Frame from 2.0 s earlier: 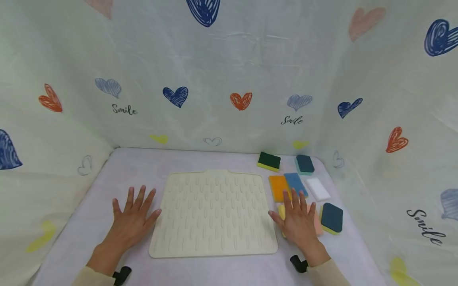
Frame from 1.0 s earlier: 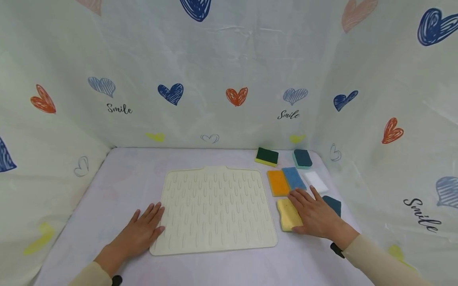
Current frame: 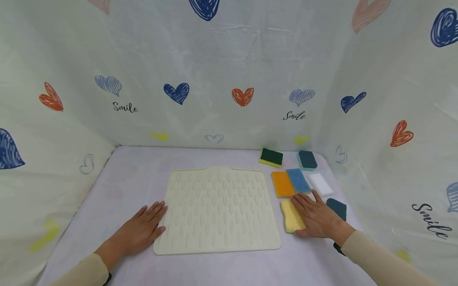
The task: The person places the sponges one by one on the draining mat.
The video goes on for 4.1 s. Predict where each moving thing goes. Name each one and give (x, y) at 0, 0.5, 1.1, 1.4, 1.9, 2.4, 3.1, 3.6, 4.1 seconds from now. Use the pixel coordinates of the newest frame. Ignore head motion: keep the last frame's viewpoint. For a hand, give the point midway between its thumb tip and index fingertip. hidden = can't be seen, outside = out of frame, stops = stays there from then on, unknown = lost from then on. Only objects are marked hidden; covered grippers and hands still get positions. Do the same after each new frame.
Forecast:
yellow wavy sponge: (293, 215) (293, 206) (280, 195) (271, 192) (250, 186) (229, 181) (204, 180) (192, 182) (185, 184)
right hand: (292, 217) (292, 209) (278, 198) (269, 194) (249, 189) (226, 183) (202, 180) (189, 183) (180, 185)

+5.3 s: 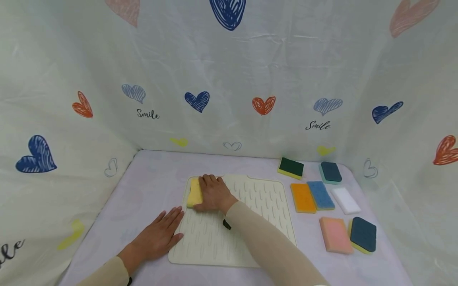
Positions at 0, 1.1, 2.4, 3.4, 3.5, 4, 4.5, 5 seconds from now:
pink sponge: (336, 235) (336, 235) (336, 235) (339, 234) (339, 234) (339, 226) (325, 204) (301, 194)
right hand: (193, 194) (203, 186) (323, 217) (336, 235) (336, 235) (337, 226) (323, 205) (298, 193)

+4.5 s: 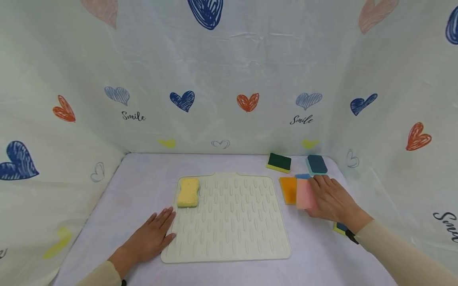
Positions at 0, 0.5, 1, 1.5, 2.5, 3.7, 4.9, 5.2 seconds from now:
pink sponge: (308, 194) (285, 185) (260, 179) (235, 182) (217, 190) stops
right hand: (309, 196) (285, 186) (259, 181) (233, 183) (214, 193) (213, 192) (273, 187) (304, 194)

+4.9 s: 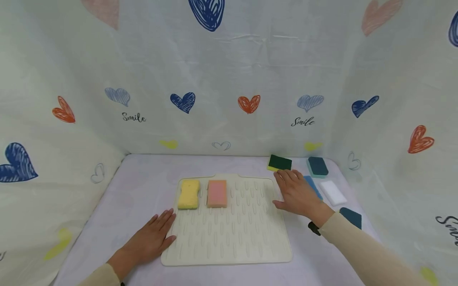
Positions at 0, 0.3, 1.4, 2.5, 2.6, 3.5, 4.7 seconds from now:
dark teal and yellow sponge: (350, 221) (350, 221) (349, 223) (324, 201) (320, 199) (270, 189) (244, 191)
right hand: (274, 189) (305, 196) (352, 229) (326, 202) (321, 201) (269, 189) (242, 191)

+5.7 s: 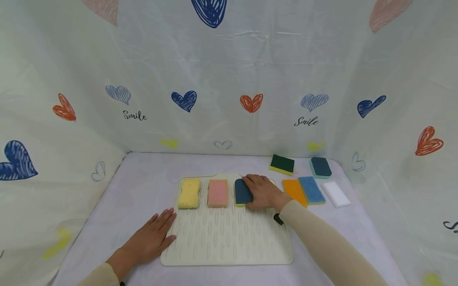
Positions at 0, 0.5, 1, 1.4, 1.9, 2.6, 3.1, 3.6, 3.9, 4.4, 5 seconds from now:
orange sponge: (294, 193) (294, 193) (294, 193) (294, 193) (293, 194) (293, 191) (291, 178) (280, 173) (274, 181) (270, 190) (267, 193)
right hand: (242, 192) (243, 191) (274, 183) (293, 192) (293, 195) (292, 192) (292, 179) (281, 176) (274, 182) (268, 190) (266, 193)

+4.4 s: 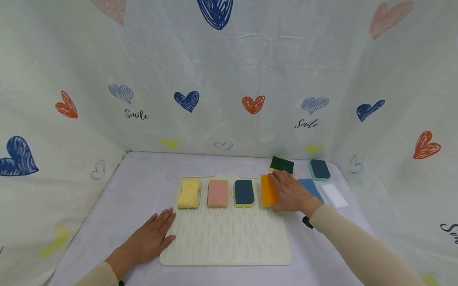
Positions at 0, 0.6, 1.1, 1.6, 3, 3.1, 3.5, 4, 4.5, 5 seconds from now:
right hand: (268, 191) (266, 194) (265, 194) (266, 195) (313, 194) (312, 194) (309, 194) (309, 195) (311, 192) (304, 186)

